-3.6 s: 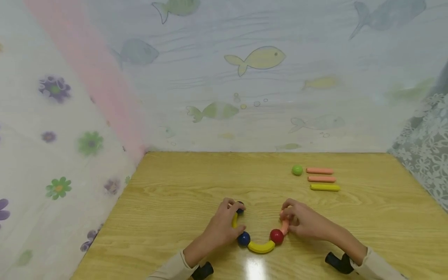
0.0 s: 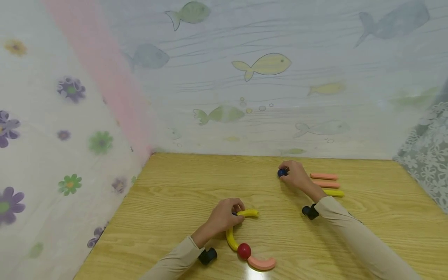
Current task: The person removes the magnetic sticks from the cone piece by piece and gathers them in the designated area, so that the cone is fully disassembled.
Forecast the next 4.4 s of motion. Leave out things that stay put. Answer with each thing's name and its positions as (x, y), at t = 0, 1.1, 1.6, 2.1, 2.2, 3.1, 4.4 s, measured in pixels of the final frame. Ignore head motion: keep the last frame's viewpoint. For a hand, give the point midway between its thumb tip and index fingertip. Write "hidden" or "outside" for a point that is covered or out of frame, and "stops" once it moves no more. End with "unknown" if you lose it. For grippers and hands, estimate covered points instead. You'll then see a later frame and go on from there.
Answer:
red magnetic ball: (244, 250) (244, 250) (244, 250) (244, 250) (244, 250) (244, 250) (235, 248)
curved salmon-pink magnetic stick: (262, 264) (262, 264) (262, 264) (262, 264) (262, 264) (262, 264) (243, 268)

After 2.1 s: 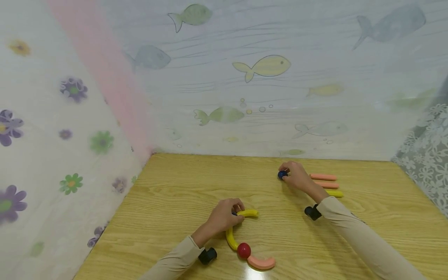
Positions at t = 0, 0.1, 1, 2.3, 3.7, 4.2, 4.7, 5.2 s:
curved yellow magnetic stick: (249, 212) (249, 212) (249, 213) (254, 217) (314, 208) (328, 201) (342, 186) (350, 177)
red magnetic ball: (244, 250) (244, 250) (244, 250) (235, 248) stops
curved salmon-pink magnetic stick: (262, 264) (262, 264) (262, 264) (243, 268) stops

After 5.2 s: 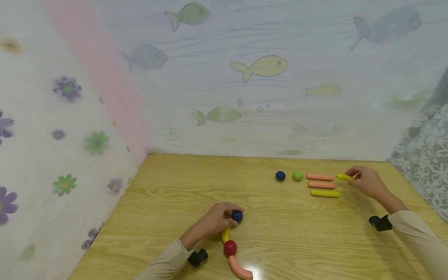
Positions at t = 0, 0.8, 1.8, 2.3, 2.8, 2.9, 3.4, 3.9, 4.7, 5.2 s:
dark blue magnetic ball: (237, 216) (237, 216) (237, 216) (238, 216) (241, 217) (244, 219) (252, 228) (254, 227) (283, 206) (291, 197)
curved yellow magnetic stick: (225, 233) (226, 233) (227, 234) (227, 227) (230, 229) (231, 229) (236, 229) stops
curved salmon-pink magnetic stick: (238, 269) (238, 269) (238, 270) (238, 270) (235, 271) (233, 271) (216, 268) (214, 263) (211, 260) (210, 260)
left hand: (239, 218) (239, 218) (237, 216) (232, 225) (234, 229) (235, 229) (235, 230) (233, 228) stops
right hand: (343, 179) (349, 178) (324, 179) (290, 191) (260, 208) (255, 212) (244, 231) (245, 230) (276, 207) (283, 197)

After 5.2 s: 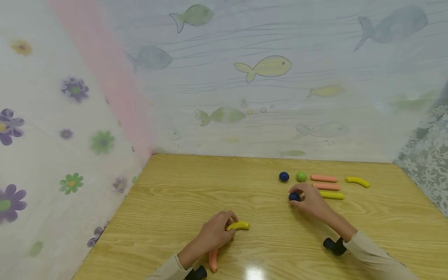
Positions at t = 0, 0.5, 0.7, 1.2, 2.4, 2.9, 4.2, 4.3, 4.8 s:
dark blue magnetic ball: (295, 198) (299, 190) (300, 187) stops
right hand: (287, 198) (291, 189) (293, 187) stops

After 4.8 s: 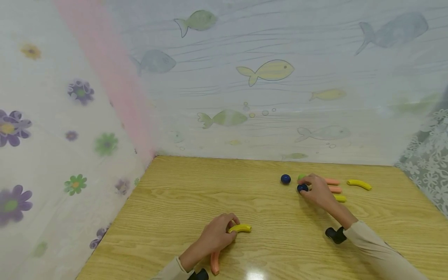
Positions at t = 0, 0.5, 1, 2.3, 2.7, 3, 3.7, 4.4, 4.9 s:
curved yellow magnetic stick: (240, 228) (240, 227) (241, 227) (251, 229) (251, 229) (255, 228) (287, 227) (320, 221) (340, 213)
curved salmon-pink magnetic stick: (215, 262) (215, 263) (214, 259) (217, 254) (219, 252) stops
right hand: (297, 187) (297, 188) (283, 198) (252, 231) (249, 229) (255, 230) (286, 227) (317, 223) (337, 215)

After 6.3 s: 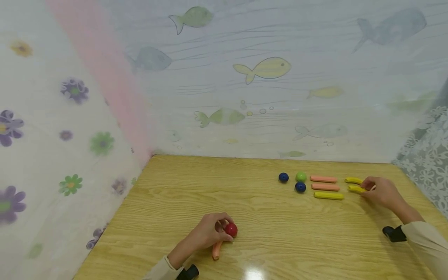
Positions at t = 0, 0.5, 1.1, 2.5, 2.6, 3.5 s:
red magnetic ball: (231, 230) (231, 230) (231, 231) (238, 233) (238, 234) (243, 235)
curved salmon-pink magnetic stick: (216, 250) (216, 250) (216, 250) (226, 236) (227, 235) (230, 234)
right hand: (359, 192) (361, 191) (343, 186) (245, 239) (243, 239) (239, 237)

